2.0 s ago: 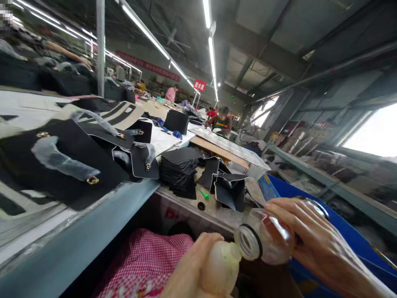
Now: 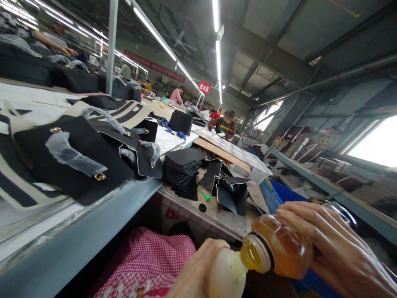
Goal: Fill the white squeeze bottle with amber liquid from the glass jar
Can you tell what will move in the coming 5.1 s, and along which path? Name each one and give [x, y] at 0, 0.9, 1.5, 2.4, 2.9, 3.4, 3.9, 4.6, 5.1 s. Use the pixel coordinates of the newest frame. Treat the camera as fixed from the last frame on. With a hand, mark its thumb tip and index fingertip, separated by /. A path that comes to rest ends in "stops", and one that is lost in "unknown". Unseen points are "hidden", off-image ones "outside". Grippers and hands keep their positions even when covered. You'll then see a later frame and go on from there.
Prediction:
clear jar of amber liquid: [279, 247] [285, 243] [288, 242] [292, 242] [294, 242] [296, 242] stops
left hand: outside/[232, 263] outside/[233, 266] outside/[232, 268] [239, 295]/[230, 270] [239, 294]/[232, 269] outside/[231, 267] [239, 290]/[231, 269] [237, 288]/[230, 272] outside/[229, 268]
right hand: [295, 241]/[279, 218] [298, 238]/[285, 214] [300, 238]/[287, 214] [308, 240]/[293, 215] [310, 241]/[294, 214] [310, 238]/[295, 213] [311, 238]/[296, 214] [313, 242]/[297, 216] [315, 242]/[299, 217]

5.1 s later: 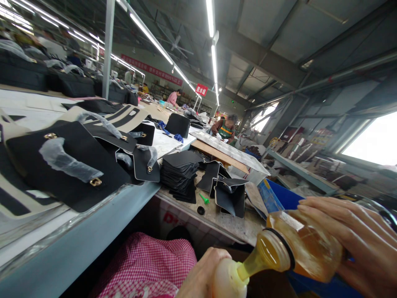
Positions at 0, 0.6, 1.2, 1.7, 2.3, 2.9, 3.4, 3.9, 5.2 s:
clear jar of amber liquid: [302, 246] [302, 247] [302, 247] [300, 248] [297, 250] [295, 253] [289, 255] [288, 255] [290, 258]
left hand: outside/[233, 274] outside/[234, 280] outside/[236, 278] outside/[233, 273] outside/[234, 272] outside/[234, 268] stops
right hand: [320, 243]/[302, 218] [319, 245]/[301, 216] [317, 245]/[301, 218] [312, 244]/[297, 217] [313, 245]/[297, 219] [309, 249]/[295, 224] [300, 252]/[292, 225] [300, 255]/[291, 227] [308, 255]/[293, 229]

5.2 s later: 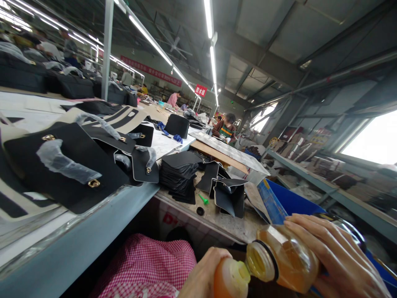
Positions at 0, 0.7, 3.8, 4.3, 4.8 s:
white squeeze bottle: [231, 280] [231, 280] [220, 259] [221, 217] [223, 215]
clear jar of amber liquid: [285, 258] [282, 260] [290, 249] [299, 279] [291, 274]
left hand: outside/[233, 269] outside/[231, 269] [233, 285]/[224, 249] [226, 221]/[223, 214] [227, 217]/[224, 209]
right hand: [302, 255]/[287, 230] [299, 255]/[285, 232] [271, 249]/[277, 238] [285, 271]/[293, 261] [278, 268]/[285, 262]

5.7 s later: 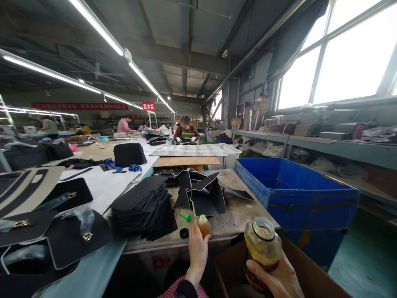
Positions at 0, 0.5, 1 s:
left hand: [205, 232]/[200, 219] [204, 233]/[198, 220] [182, 236]/[179, 229]

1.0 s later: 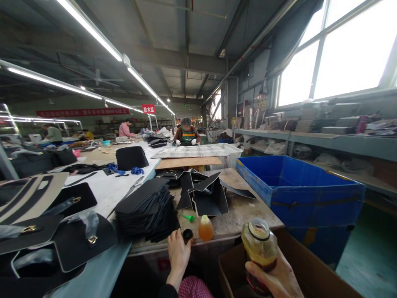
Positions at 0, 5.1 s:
clear jar of amber liquid: [259, 252] outside
black jar cap: [187, 236] outside
left hand: [186, 237]/[182, 230] outside/[123, 294]
right hand: [248, 259]/[254, 240] outside

